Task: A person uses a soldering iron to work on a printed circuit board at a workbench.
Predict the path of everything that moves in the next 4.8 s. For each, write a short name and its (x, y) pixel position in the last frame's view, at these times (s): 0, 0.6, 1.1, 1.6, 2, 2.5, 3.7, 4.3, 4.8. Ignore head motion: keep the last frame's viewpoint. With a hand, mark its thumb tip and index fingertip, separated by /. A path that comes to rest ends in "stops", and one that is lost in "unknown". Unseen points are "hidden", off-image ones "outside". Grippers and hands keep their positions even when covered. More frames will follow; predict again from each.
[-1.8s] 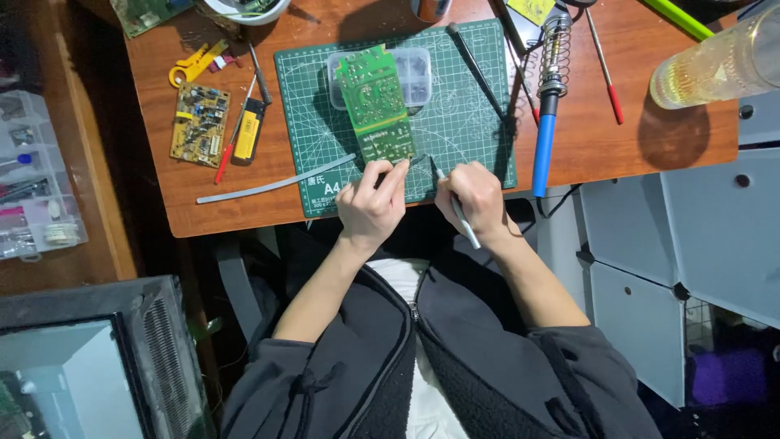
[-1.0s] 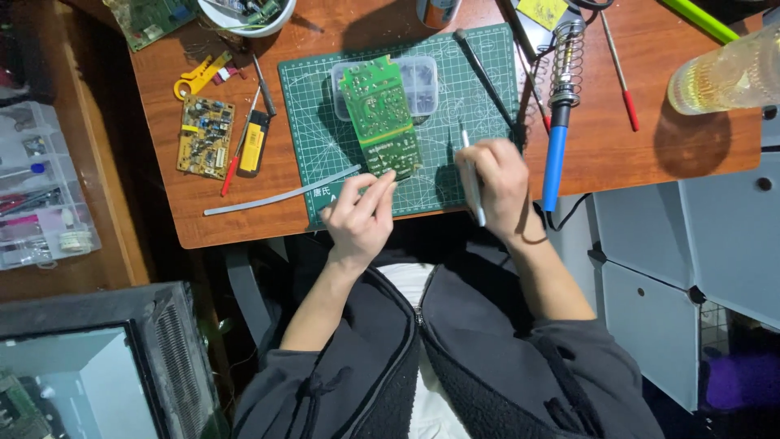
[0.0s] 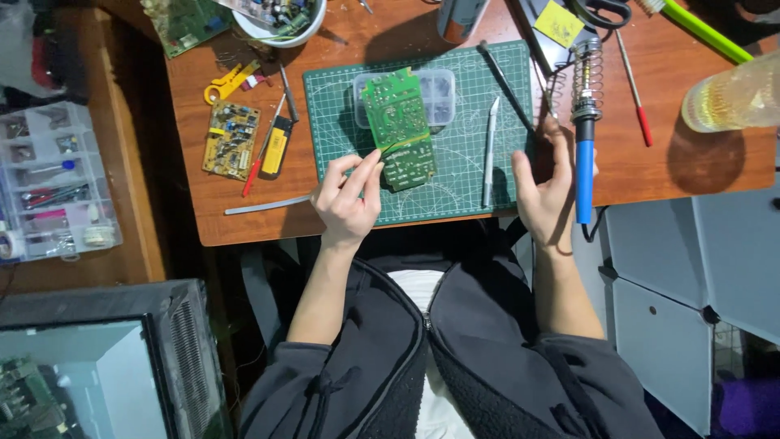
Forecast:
blue-handled soldering iron: (585, 138) (611, 139) (564, 168) (520, 173) (510, 182) (494, 195) stops
right hand: (523, 153)/(548, 121) (573, 140)/(600, 129) (541, 179)/(553, 157) (537, 201)/(512, 143) (494, 165)/(496, 158) (474, 174)/(484, 180) (469, 173)/(478, 179) stops

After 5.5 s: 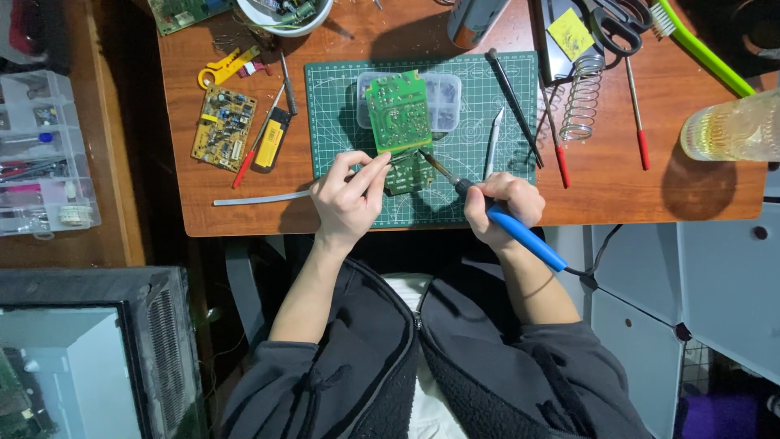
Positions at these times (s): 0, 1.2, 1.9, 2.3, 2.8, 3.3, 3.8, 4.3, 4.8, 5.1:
right hand: (468, 185)/(476, 191) (466, 185)/(473, 191) (469, 184)/(476, 189) (470, 184)/(477, 190) (469, 180)/(475, 185) (467, 181)/(474, 186) (477, 181)/(484, 189) (483, 176)/(489, 192) stops

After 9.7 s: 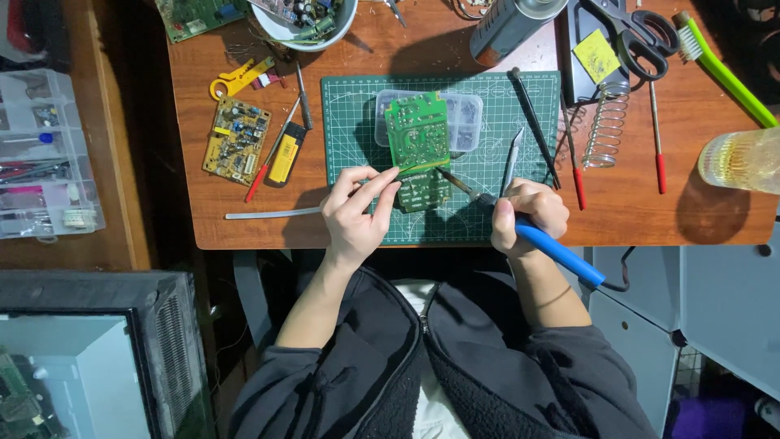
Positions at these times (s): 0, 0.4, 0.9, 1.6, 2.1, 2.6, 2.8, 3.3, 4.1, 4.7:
blue-handled soldering iron: (517, 226) (522, 225) (519, 226) (520, 226) (514, 230) (506, 236) stops
black tweezers: (400, 174) (399, 175) (397, 174) (358, 180) stops
left hand: (394, 179)/(397, 169) (393, 179)/(395, 169) (392, 180)/(394, 170) (355, 182)/(367, 174) (346, 186)/(363, 203) stops
right hand: (500, 196)/(506, 216) (506, 197)/(511, 216) (502, 198)/(509, 217) (502, 197)/(509, 218) (498, 203)/(502, 219) (490, 211)/(491, 223) (489, 211)/(492, 224) (489, 212)/(491, 224) (488, 208)/(491, 222) (492, 206)/(495, 220)

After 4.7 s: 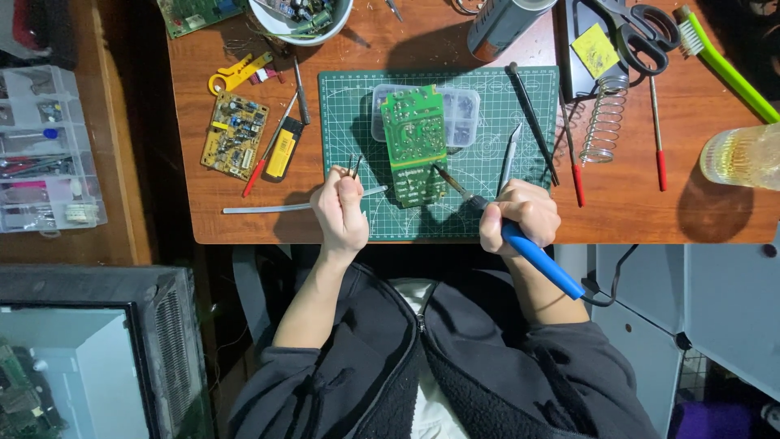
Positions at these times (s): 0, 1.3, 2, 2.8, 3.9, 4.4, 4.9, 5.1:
blue-handled soldering iron: (505, 229) (526, 215) (525, 225) (527, 223) (499, 219) (504, 223) stops
black tweezers: (352, 172) (370, 169) (378, 191) (376, 190) (372, 174) stops
left hand: (339, 178)/(359, 197) (412, 187)/(382, 171) (412, 190)/(383, 199) (411, 188)/(377, 199) (406, 180)/(375, 191) (405, 179)/(374, 187) (405, 177)/(371, 194) (404, 176)/(374, 188)
right hand: (490, 201)/(493, 216) (514, 187)/(512, 202) (512, 199)/(511, 211) (516, 194)/(513, 209) (481, 195)/(486, 206) (487, 197)/(491, 209) stops

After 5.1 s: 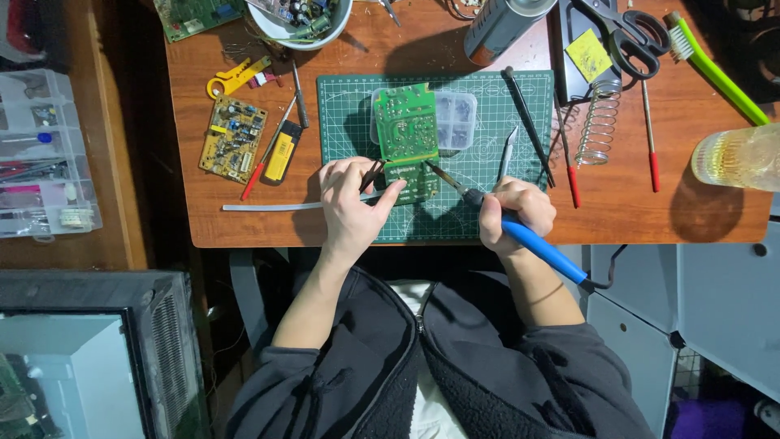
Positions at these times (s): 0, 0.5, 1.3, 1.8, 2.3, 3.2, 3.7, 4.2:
black tweezers: (369, 177) (370, 177) (370, 178) (382, 188) (384, 193) (386, 194) (383, 185) (384, 183)
left hand: (402, 180)/(373, 191) (402, 180)/(378, 179) (403, 180)/(379, 174) (413, 186)/(381, 195) (414, 186)/(380, 202) stops

